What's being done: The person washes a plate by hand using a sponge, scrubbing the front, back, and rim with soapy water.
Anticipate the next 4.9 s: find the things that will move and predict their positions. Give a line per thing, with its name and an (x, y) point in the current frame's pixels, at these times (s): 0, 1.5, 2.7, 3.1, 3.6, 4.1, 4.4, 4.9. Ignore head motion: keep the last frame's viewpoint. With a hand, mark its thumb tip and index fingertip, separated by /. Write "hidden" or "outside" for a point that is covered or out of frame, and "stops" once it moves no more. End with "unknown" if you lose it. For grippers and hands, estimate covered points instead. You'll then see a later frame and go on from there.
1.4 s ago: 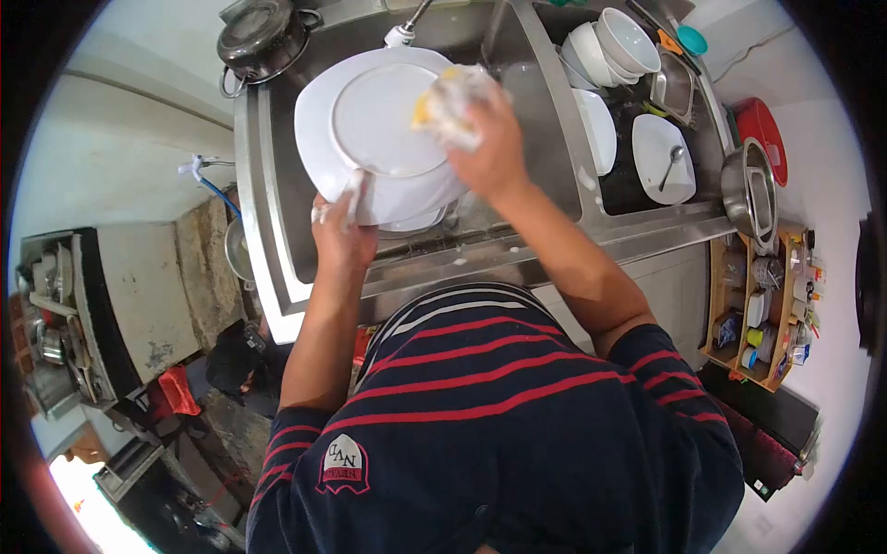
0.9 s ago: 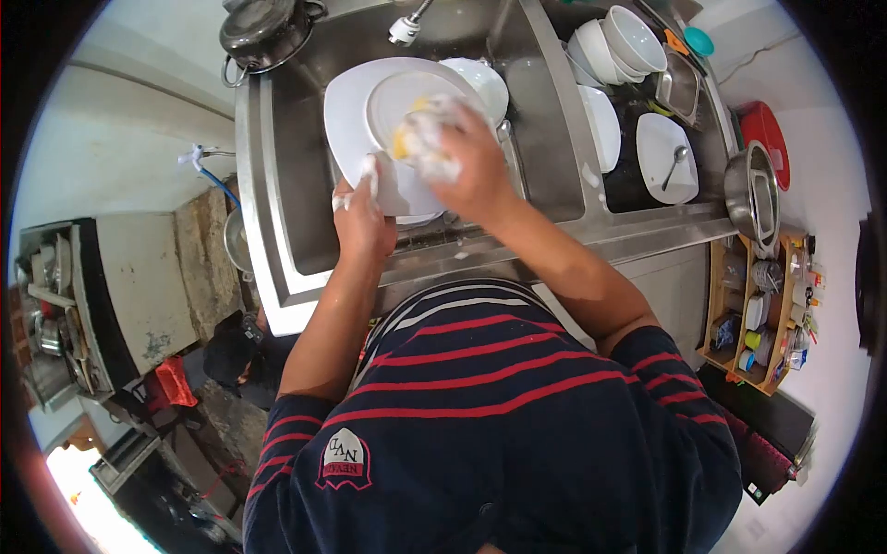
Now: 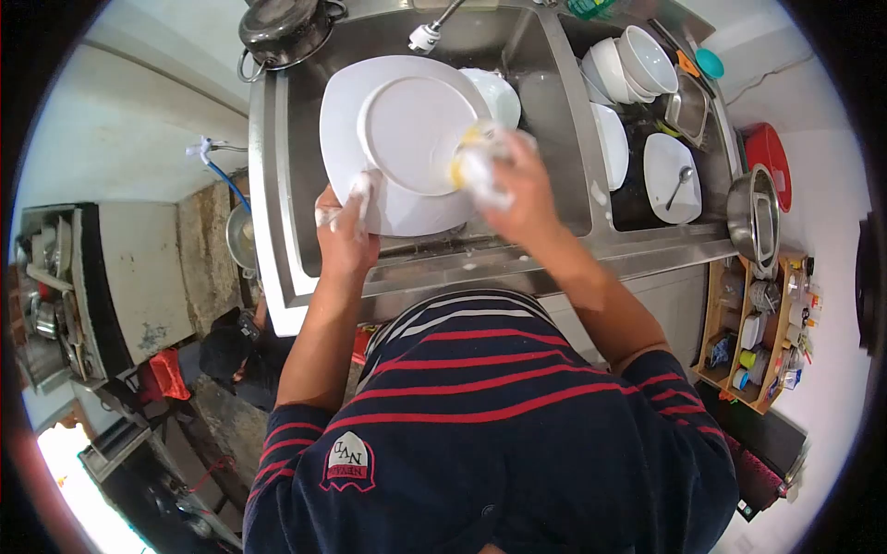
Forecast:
yellow soapy sponge: (478, 162) (532, 133) (632, 125) (689, 175) (700, 182) (718, 180) (607, 107) (478, 111)
white square plate: (407, 143) (375, 145) (395, 173) (395, 173) (395, 173) (395, 173) (395, 173) hidden
white square plate: (672, 177) (672, 177) (672, 177) (672, 177) (666, 168) (668, 154) (606, 137) (444, 157)
left hand: (363, 182)/(368, 162) (364, 177)/(365, 168) (591, 161)/(587, 154) (633, 160)/(628, 157) (649, 160)/(646, 152) (648, 137)/(642, 121) (576, 117)/(570, 114) (382, 149)/(390, 142)
right hand: (482, 193)/(476, 157) (527, 134)/(536, 122) (651, 122)/(636, 109) (704, 175)/(692, 165) (711, 181)/(701, 169) (736, 181)/(723, 168) (613, 114)/(623, 85) (477, 137)/(479, 106)

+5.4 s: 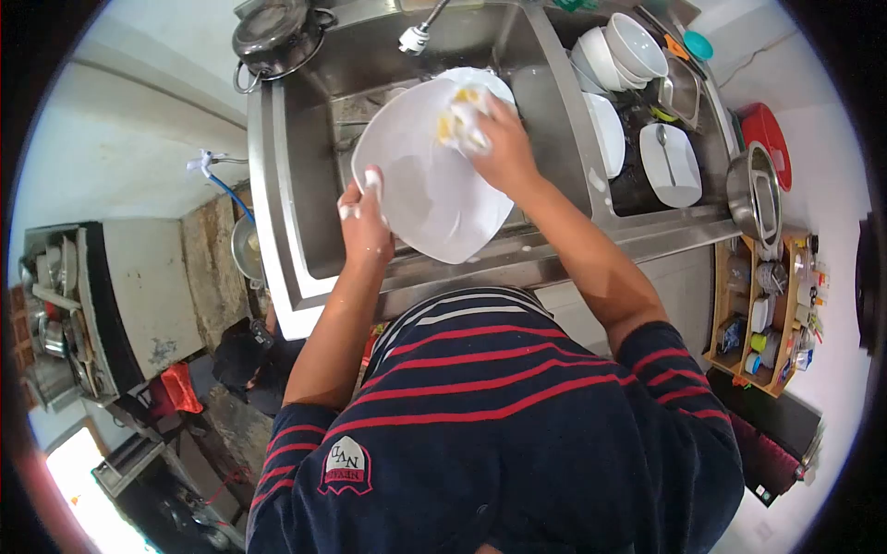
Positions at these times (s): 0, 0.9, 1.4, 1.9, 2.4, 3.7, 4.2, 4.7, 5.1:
yellow soapy sponge: (463, 120) (468, 173) (394, 184) (399, 109) (384, 160) (402, 186) (438, 132) (417, 165) (433, 104)
white square plate: (432, 169) (414, 156) (420, 160) (455, 168) (435, 152) (430, 159) (422, 166) (425, 163) (446, 169)
left hand: (371, 164)/(382, 161) (350, 155)/(366, 148) (343, 153)/(363, 145) (375, 149)/(395, 146) (345, 152)/(369, 140) (355, 157)/(372, 150) (354, 160)/(370, 156) (355, 153)/(372, 146) (382, 147)/(398, 143)
right hand: (458, 149)/(461, 118) (473, 189)/(470, 159) (411, 209)/(393, 173) (406, 134)/(402, 96) (396, 182)/(387, 145) (416, 207)/(406, 183) (468, 123)/(475, 90) (412, 184)/(424, 133) (418, 116)/(444, 80)

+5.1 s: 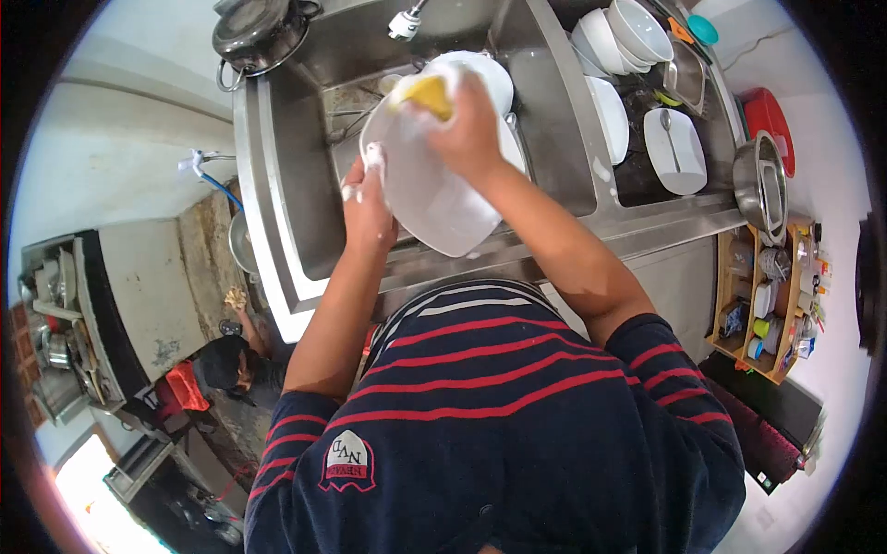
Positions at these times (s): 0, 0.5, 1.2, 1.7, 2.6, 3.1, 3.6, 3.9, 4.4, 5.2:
yellow soapy sponge: (425, 94) (398, 128) (439, 177) (453, 172) (407, 57) (412, 100) (396, 129) (471, 106) (380, 118) (437, 169)
white square plate: (442, 163) (432, 159) (391, 147) (391, 143) (417, 146) (396, 126) (407, 125) (403, 143) (422, 156) (388, 120)
left hand: (372, 144)/(390, 137) (359, 144)/(376, 137) (314, 142)/(333, 132) (307, 117)/(342, 114) (402, 184)/(404, 167) (385, 175)/(388, 159) (387, 172)/(386, 152) (372, 183)/(373, 159) (401, 201)/(405, 181) (350, 163)/(345, 139)
right hand: (410, 108)/(437, 68) (389, 146)/(402, 98) (436, 188)/(440, 153) (457, 194)/(437, 151) (402, 87)/(406, 41) (417, 129)/(411, 102) (407, 147)/(404, 111) (468, 127)/(469, 97) (394, 143)/(379, 108) (436, 193)/(429, 163)

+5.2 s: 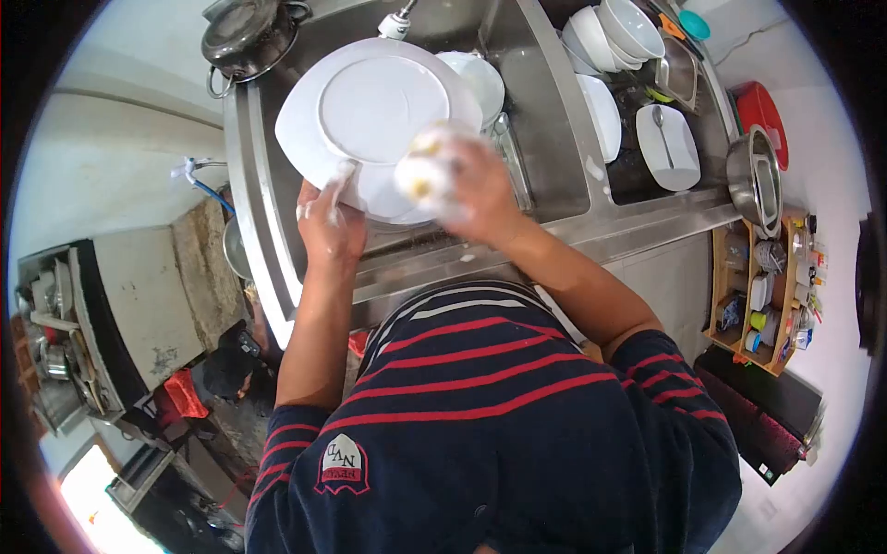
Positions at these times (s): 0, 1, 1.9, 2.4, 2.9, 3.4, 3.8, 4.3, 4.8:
yellow soapy sponge: (428, 173) (369, 183) (398, 166) (417, 104) (416, 190) (466, 51) (341, 170) (450, 134) (493, 129)
white square plate: (378, 125) (407, 146) (400, 152) (409, 149) (380, 129) (407, 147) (417, 152) (371, 150) (399, 154)
left hand: (340, 168)/(336, 145) (333, 178)/(350, 153) (356, 185)/(356, 160) (368, 190)/(371, 162) (330, 173)/(327, 149) (362, 194)/(365, 166) (369, 202)/(365, 179) (343, 183)/(342, 159) (374, 187)/(381, 164)
right hand: (428, 197)/(421, 168) (380, 213)/(365, 182) (411, 185)/(398, 144) (429, 123)/(416, 86) (424, 213)/(413, 178) (462, 65)/(471, 47) (356, 203)/(336, 176) (444, 132)/(454, 114) (502, 113)/(496, 114)

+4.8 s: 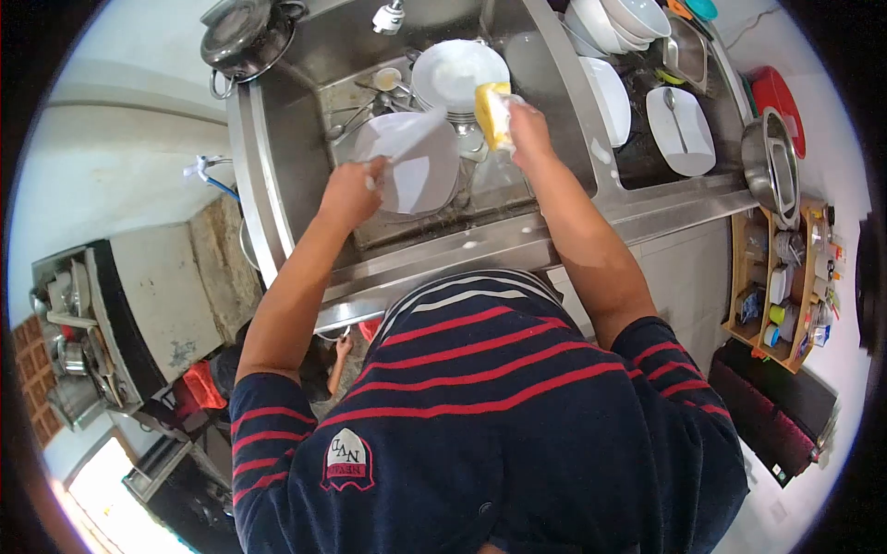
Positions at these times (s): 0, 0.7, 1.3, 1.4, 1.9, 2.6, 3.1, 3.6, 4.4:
yellow soapy sponge: (495, 115) (478, 122) (686, 118) (696, 124) (683, 126) (702, 127) (721, 132) (694, 104) (462, 61)
white square plate: (402, 144) (404, 163) stops
white square plate: (681, 130) (681, 130) (681, 130) (681, 130) (678, 131) (681, 131) (684, 111) (636, 89) (431, 105)
left hand: (375, 177)/(381, 155) (388, 192)/(394, 175) (668, 119)/(662, 114) (667, 116)/(658, 112) (636, 118)/(634, 111) (645, 125)/(653, 114) (663, 109)/(658, 101) (567, 90)/(560, 78) (381, 97)/(391, 99)
right hand: (503, 98)/(497, 99) (493, 110)/(480, 105) (703, 112)/(691, 99) (713, 121)/(702, 107) (699, 125)/(687, 114) (716, 128)/(706, 113) (738, 135)/(727, 118) (719, 104)/(702, 87) (461, 78)/(464, 50)

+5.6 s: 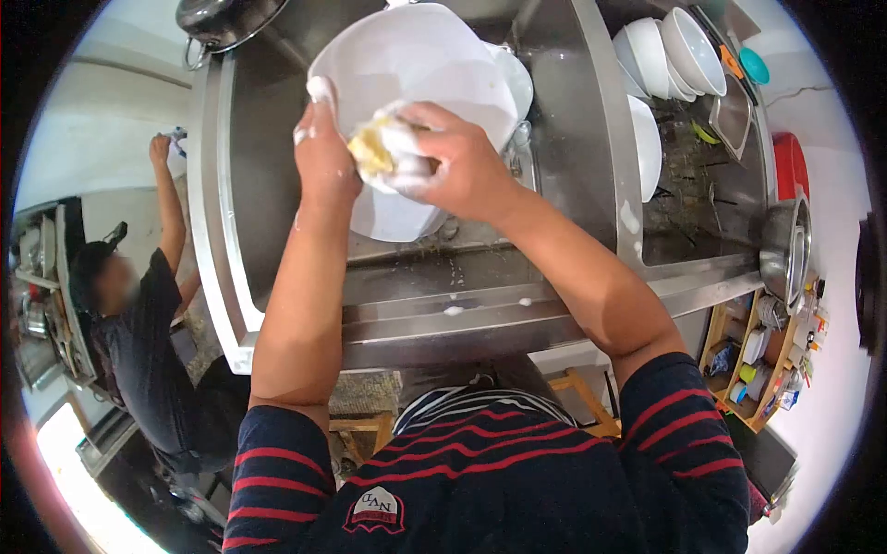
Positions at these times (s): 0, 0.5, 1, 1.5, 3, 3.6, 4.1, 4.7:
yellow soapy sponge: (384, 150) (511, 68) (484, 80) (416, 145) (455, 157) (434, 121) (493, 106) (486, 85)
white square plate: (412, 90) (400, 111) (425, 117) (414, 124) (392, 115) (415, 131) (391, 115) (456, 158)
left hand: (328, 82)/(347, 84) (310, 85)/(326, 91) (346, 80)/(363, 88) (335, 78)/(358, 88) (308, 76)/(333, 77) (338, 81)/(358, 83) (301, 80)/(319, 82) (389, 91)/(410, 95)
right hand: (394, 178)/(400, 139) (509, 84)/(522, 64) (489, 95)/(501, 69) (439, 160)/(421, 126) (468, 171)/(452, 134) (440, 130)/(447, 93) (499, 116)/(513, 92) (486, 92)/(509, 60)

